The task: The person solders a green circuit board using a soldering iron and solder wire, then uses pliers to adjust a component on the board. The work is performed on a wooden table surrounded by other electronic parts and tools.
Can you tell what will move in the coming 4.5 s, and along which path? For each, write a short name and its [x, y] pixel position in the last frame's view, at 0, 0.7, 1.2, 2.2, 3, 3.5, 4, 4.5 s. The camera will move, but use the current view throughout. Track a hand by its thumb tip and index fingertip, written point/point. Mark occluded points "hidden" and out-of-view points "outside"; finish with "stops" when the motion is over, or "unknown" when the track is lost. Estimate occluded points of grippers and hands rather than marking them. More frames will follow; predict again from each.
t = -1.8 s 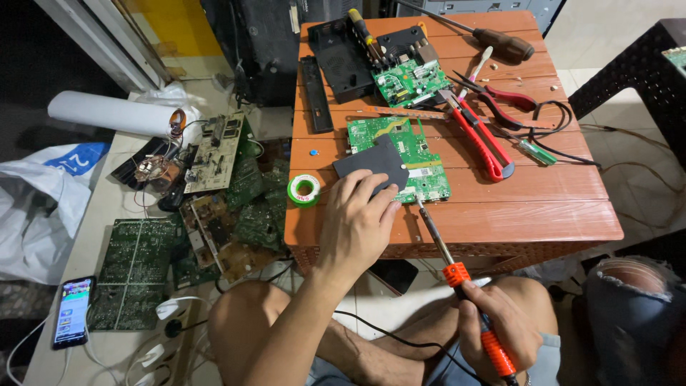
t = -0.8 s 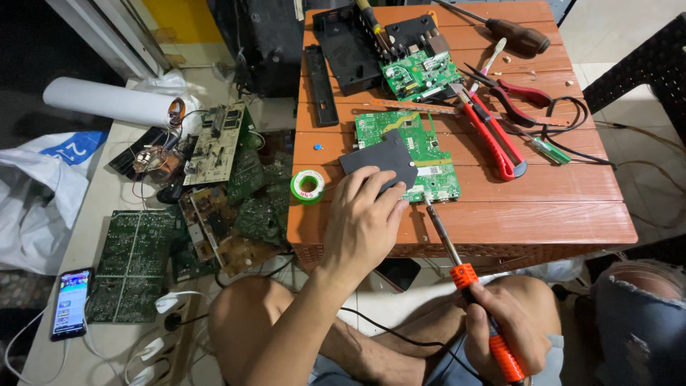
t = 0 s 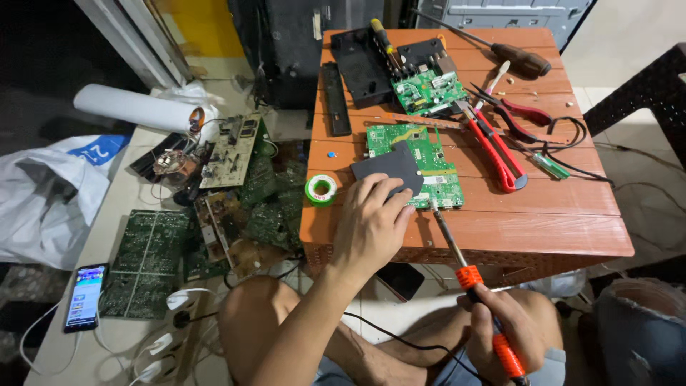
orange-handled soldering iron: [469, 277] [500, 291] [500, 291] [482, 282] [482, 273] [483, 275] [480, 277] [491, 278]
left hand: [409, 207]/[408, 192] [332, 152]/[332, 153] [410, 191]/[417, 187] [419, 199]/[432, 200] [426, 201]/[432, 201] stops
right hand: [485, 306]/[483, 286] [518, 329]/[521, 300] [519, 326]/[519, 305] [504, 314]/[503, 298] [499, 302]/[494, 281] [502, 304]/[496, 283] [502, 307]/[497, 288] [513, 306]/[508, 286]

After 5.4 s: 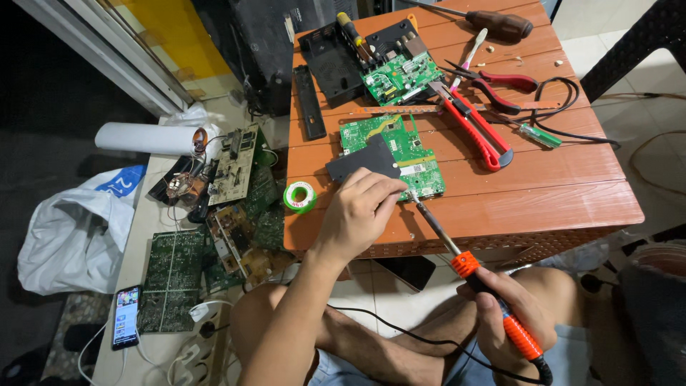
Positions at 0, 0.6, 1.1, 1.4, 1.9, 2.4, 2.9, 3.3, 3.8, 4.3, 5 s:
orange-handled soldering iron: [464, 264] [460, 262] [461, 261] [459, 261] [462, 265] [470, 265] [476, 266] [478, 267] [482, 266] [483, 266] [464, 249]
green spool of solder wire: [299, 196] [299, 196] [299, 196] [299, 196] [299, 196] [299, 196] [299, 196] [299, 196] [299, 196] [299, 196] [389, 273]
small blue electronic component: hidden hidden hidden hidden hidden hidden hidden [404, 195] [394, 205] [384, 215] [384, 215]
left hand: [398, 192]/[404, 189] [399, 191]/[405, 190] [395, 191]/[404, 190] [396, 193]/[405, 191] [396, 192]/[406, 192] [396, 192]/[404, 193] [401, 192]/[405, 187] [400, 192]/[404, 184] [403, 197]/[401, 194] [374, 216]/[377, 207] [406, 293]/[390, 246]
right hand: [489, 294]/[484, 275] [482, 291]/[480, 272] [483, 288]/[480, 271] [484, 288]/[480, 269] [488, 292]/[484, 274] [494, 292]/[491, 273] [503, 295]/[500, 274] [503, 297]/[501, 276] [509, 298]/[507, 278] [513, 294]/[509, 273] [454, 297]/[462, 269]

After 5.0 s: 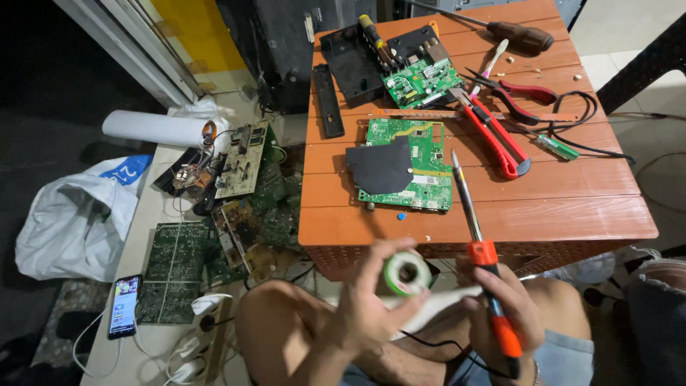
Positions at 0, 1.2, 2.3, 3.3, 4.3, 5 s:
orange-handled soldering iron: [482, 253] [478, 267] [473, 265] [479, 266] [468, 262] [470, 265]
green spool of solder wire: [407, 273] [368, 213] [374, 214] [374, 207] [381, 205] [382, 205]
left hand: [424, 293]/[411, 246] [390, 215]/[368, 188] [394, 213]/[374, 190] [396, 207]/[373, 182] [398, 205]/[381, 182] [400, 203]/[382, 181]
right hand: [470, 300]/[479, 273] [500, 306]/[495, 276] [504, 292]/[496, 270] [512, 298]/[507, 275] [496, 289]/[492, 267] [497, 292]/[488, 268]

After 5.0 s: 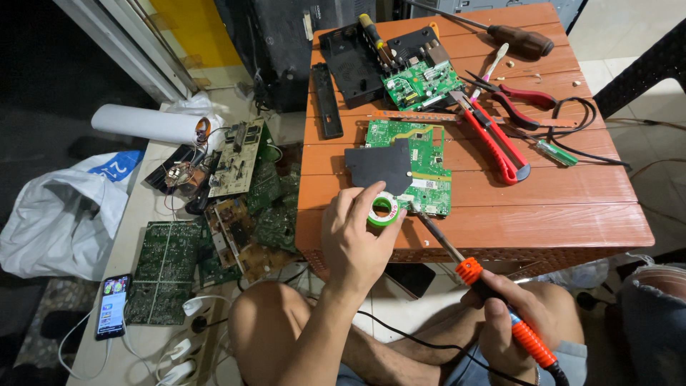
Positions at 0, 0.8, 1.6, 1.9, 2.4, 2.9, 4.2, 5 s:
orange-handled soldering iron: [469, 271] [493, 273] [495, 275] [493, 275] [479, 272] [469, 272] [466, 273] [478, 274]
green spool of solder wire: [382, 209] [322, 208] stops
left hand: [400, 208]/[382, 185] [348, 206]/[315, 184] [393, 215]/[393, 213] [401, 212]/[406, 201] [404, 207]/[409, 201] [398, 207]/[408, 205] stops
right hand: [497, 300]/[488, 275] [523, 317]/[517, 279] [524, 319]/[522, 285] [522, 317]/[514, 282] [509, 310]/[500, 277] [498, 308]/[489, 275] [493, 309]/[483, 276] [507, 313]/[502, 282]

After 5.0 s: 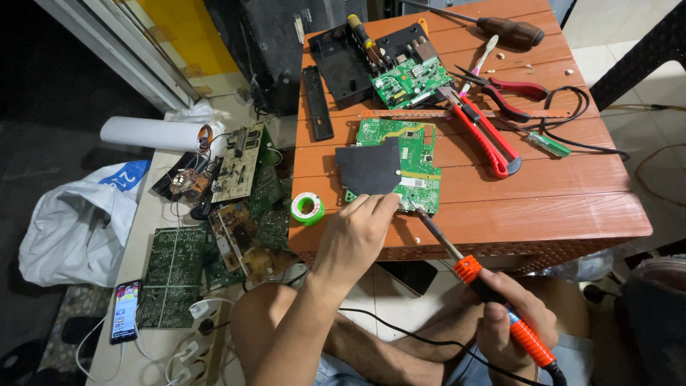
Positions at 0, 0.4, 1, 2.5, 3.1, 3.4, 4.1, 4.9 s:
orange-handled soldering iron: [467, 269] [466, 269] [474, 266] [433, 169] [434, 170] [437, 172] [404, 208] [459, 280]
green spool of solder wire: [307, 208] [307, 208] [307, 208] [307, 208] [307, 208] [307, 208] [365, 239] [345, 205]
left hand: [388, 206]/[392, 204] [387, 204]/[392, 206] [387, 206]/[395, 202] [389, 195]/[400, 202] [394, 201]/[395, 203] [342, 205]/[332, 173] [374, 250]/[355, 219] [361, 213]/[340, 203]
right hand: [496, 306]/[492, 276] [496, 306]/[490, 277] [503, 306]/[499, 275] [421, 206]/[421, 180] [421, 206]/[421, 180] [423, 209]/[426, 185] [390, 244]/[390, 224] [479, 315]/[482, 283]

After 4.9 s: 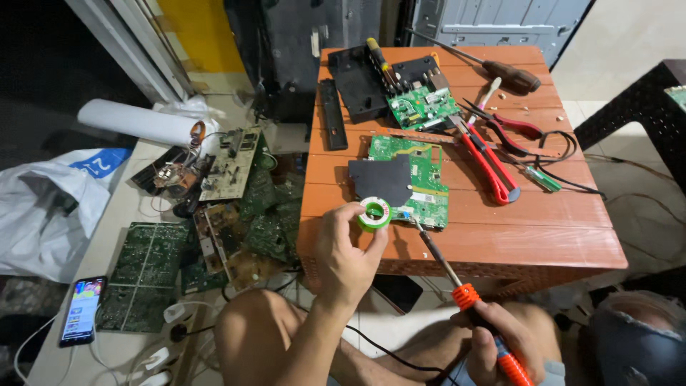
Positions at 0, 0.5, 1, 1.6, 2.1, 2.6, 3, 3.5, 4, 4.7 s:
orange-handled soldering iron: [465, 296] [457, 290] [457, 291] [455, 290] [454, 290] stops
right hand: [484, 331]/[486, 301] [474, 321]/[475, 295] [473, 321]/[472, 299] [469, 321]/[470, 298] [468, 321]/[467, 298] [469, 322]/[468, 299] [470, 324]/[469, 299] [468, 323]/[467, 300] stops

